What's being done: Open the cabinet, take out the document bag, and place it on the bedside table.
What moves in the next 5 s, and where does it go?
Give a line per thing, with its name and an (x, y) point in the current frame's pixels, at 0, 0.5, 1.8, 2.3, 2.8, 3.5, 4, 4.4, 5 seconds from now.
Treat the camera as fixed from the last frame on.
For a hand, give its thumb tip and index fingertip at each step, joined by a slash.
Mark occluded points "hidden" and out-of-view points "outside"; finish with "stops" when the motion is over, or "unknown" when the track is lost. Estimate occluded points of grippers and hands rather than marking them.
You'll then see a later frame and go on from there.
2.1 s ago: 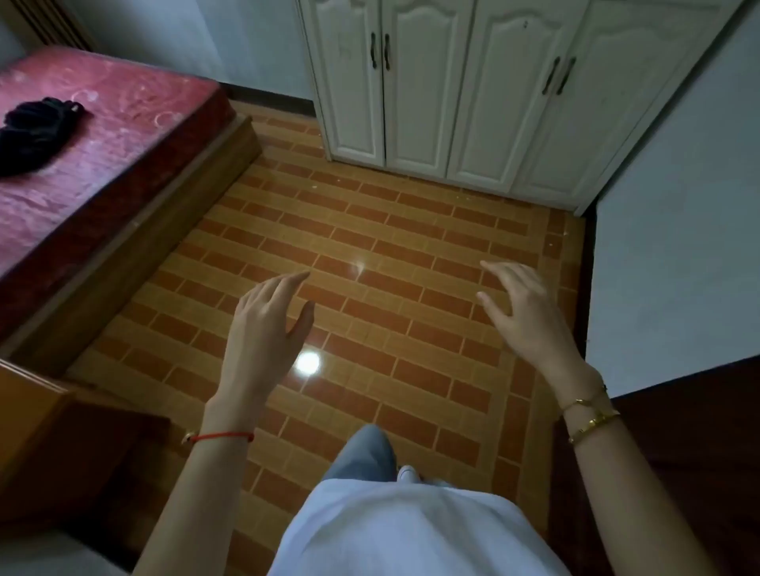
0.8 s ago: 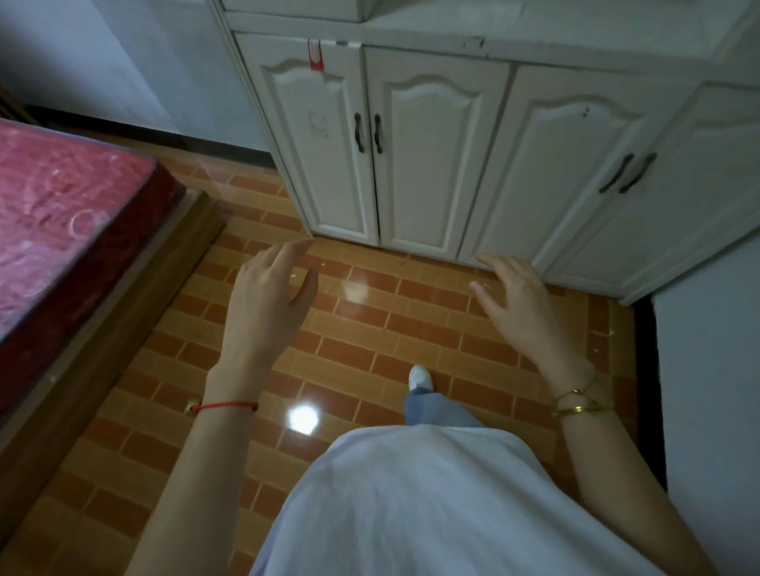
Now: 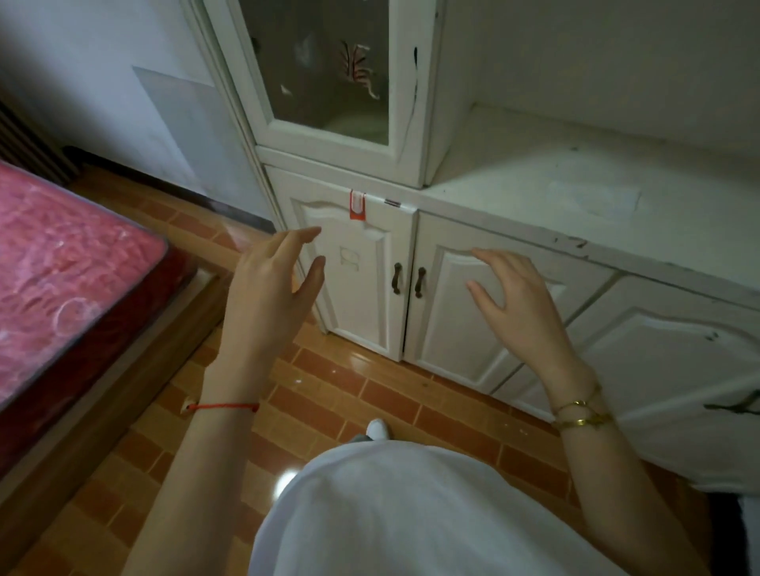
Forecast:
white glass-paneled cabinet door: (327, 77) (327, 77) outside outside outside outside outside (126, 107) (126, 107)
left hand: (320, 262)/(315, 232) (341, 118)/(336, 89) outside outside unknown
right hand: (473, 282)/(475, 251) (467, 153)/(473, 125) outside outside outside outside outside outside (255, 111)/(260, 59)

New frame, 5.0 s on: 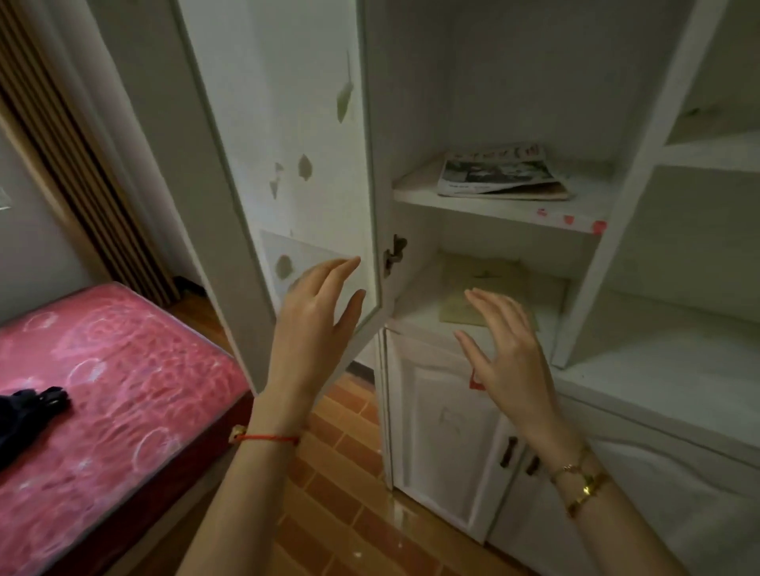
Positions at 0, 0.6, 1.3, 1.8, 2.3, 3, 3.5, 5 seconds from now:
pale yellow document bag: (481, 289) (481, 289) (478, 292) (469, 314) (461, 345) (471, 431) outside hidden
left hand: (359, 293)/(355, 260) (433, 286)/(427, 272) (450, 296)/(443, 294) (440, 320)/(437, 310) (427, 356)/(421, 337) (446, 479)/(419, 445) outside unknown
right hand: (461, 331)/(470, 292) (505, 304)/(513, 288) (506, 302)/(520, 300) (496, 327)/(508, 321) (490, 354)/(509, 342) (520, 448)/(522, 418) outside/(448, 553) unknown

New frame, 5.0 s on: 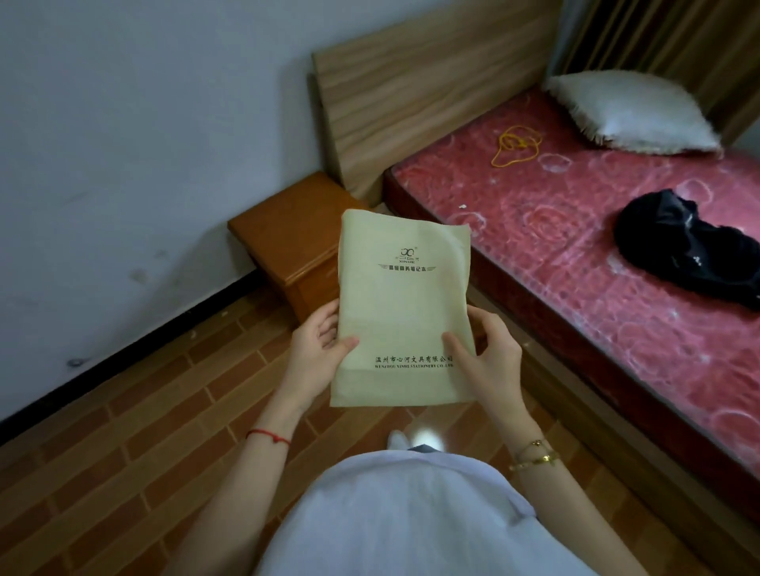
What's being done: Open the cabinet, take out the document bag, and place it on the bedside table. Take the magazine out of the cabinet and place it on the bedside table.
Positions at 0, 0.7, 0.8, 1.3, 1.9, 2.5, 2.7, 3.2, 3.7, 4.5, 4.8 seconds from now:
pale yellow document bag: (404, 309) (338, 181) (329, 167) (312, 159) (322, 208) stops
left hand: (356, 343)/(340, 301) (313, 192)/(292, 177) (307, 173)/(285, 161) (298, 158)/(278, 156) (312, 211)/(297, 210) (306, 205)/(294, 203) (296, 173)/(288, 169) (303, 119)/(296, 111) (314, 94)/(313, 85) (353, 153)/(370, 144) (328, 235)/(351, 231)
right hand: (448, 336)/(462, 308) (370, 175)/(373, 158) (359, 159)/(362, 143) (334, 145)/(335, 137) (338, 198)/(337, 191) (345, 184)/(346, 178) (344, 150)/(343, 144) (368, 101)/(363, 91) (386, 96)/(390, 87) (389, 225)/(412, 217) (322, 354)/(351, 356)

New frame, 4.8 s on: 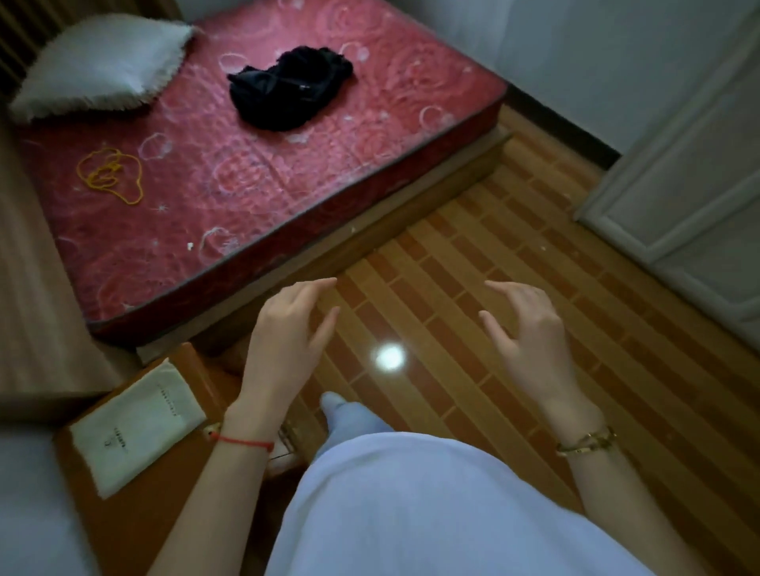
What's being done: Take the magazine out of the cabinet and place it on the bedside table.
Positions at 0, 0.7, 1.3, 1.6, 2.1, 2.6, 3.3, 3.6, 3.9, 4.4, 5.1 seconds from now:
left hand: (334, 310)/(332, 281) (677, 331)/(685, 307) outside outside outside outside outside outside outside outside outside
right hand: (483, 315)/(486, 285) outside outside outside outside outside outside outside outside outside outside

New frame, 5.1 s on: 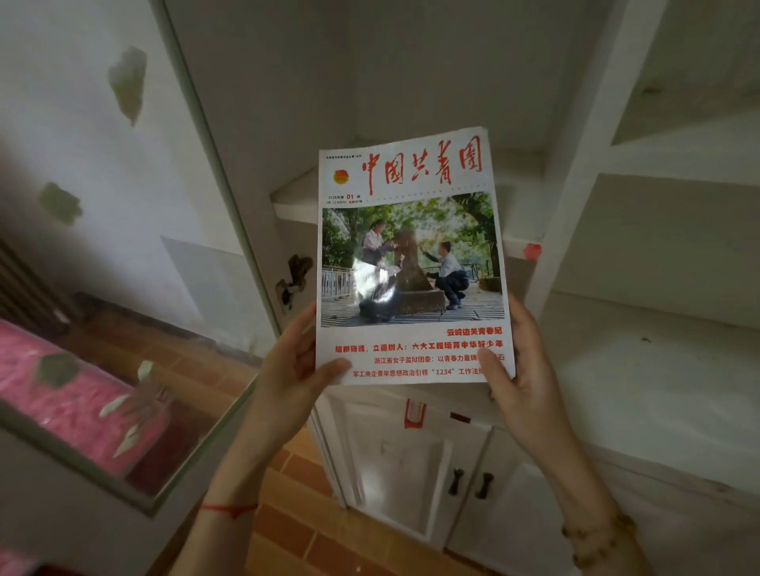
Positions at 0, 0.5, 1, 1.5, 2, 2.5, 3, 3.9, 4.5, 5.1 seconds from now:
magazine with red title and photo cover: (412, 258) (383, 369) outside outside hidden hidden hidden hidden hidden hidden
left hand: (347, 364)/(328, 303) (313, 520)/(280, 442) outside unknown
right hand: (480, 352)/(499, 294) (474, 478)/(487, 411) outside outside unknown

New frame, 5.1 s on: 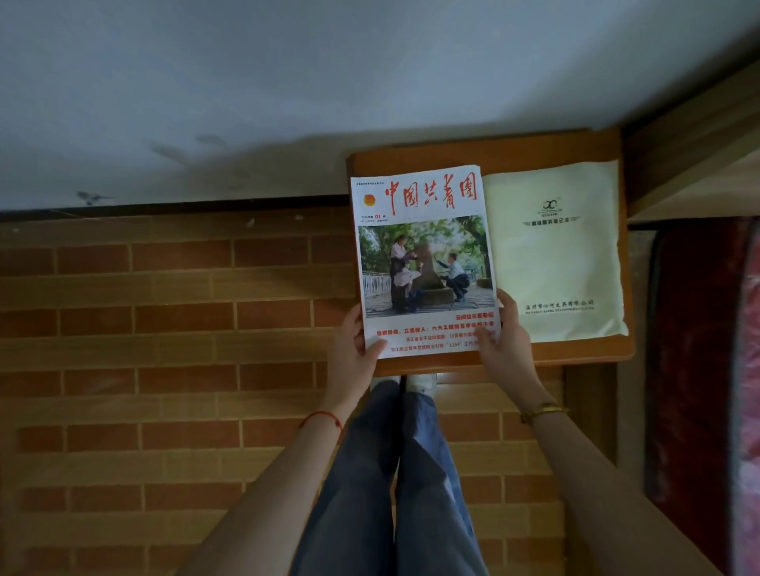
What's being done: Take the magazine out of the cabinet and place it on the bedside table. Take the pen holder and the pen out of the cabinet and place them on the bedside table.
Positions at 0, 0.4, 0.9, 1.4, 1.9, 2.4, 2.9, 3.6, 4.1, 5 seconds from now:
left hand: (385, 344)/(367, 307) (381, 342)/(368, 302) (379, 340)/(369, 306) (412, 552)/(407, 447) unknown
right hand: (479, 328)/(491, 293) (481, 329)/(489, 299) (545, 323)/(553, 288) outside unknown

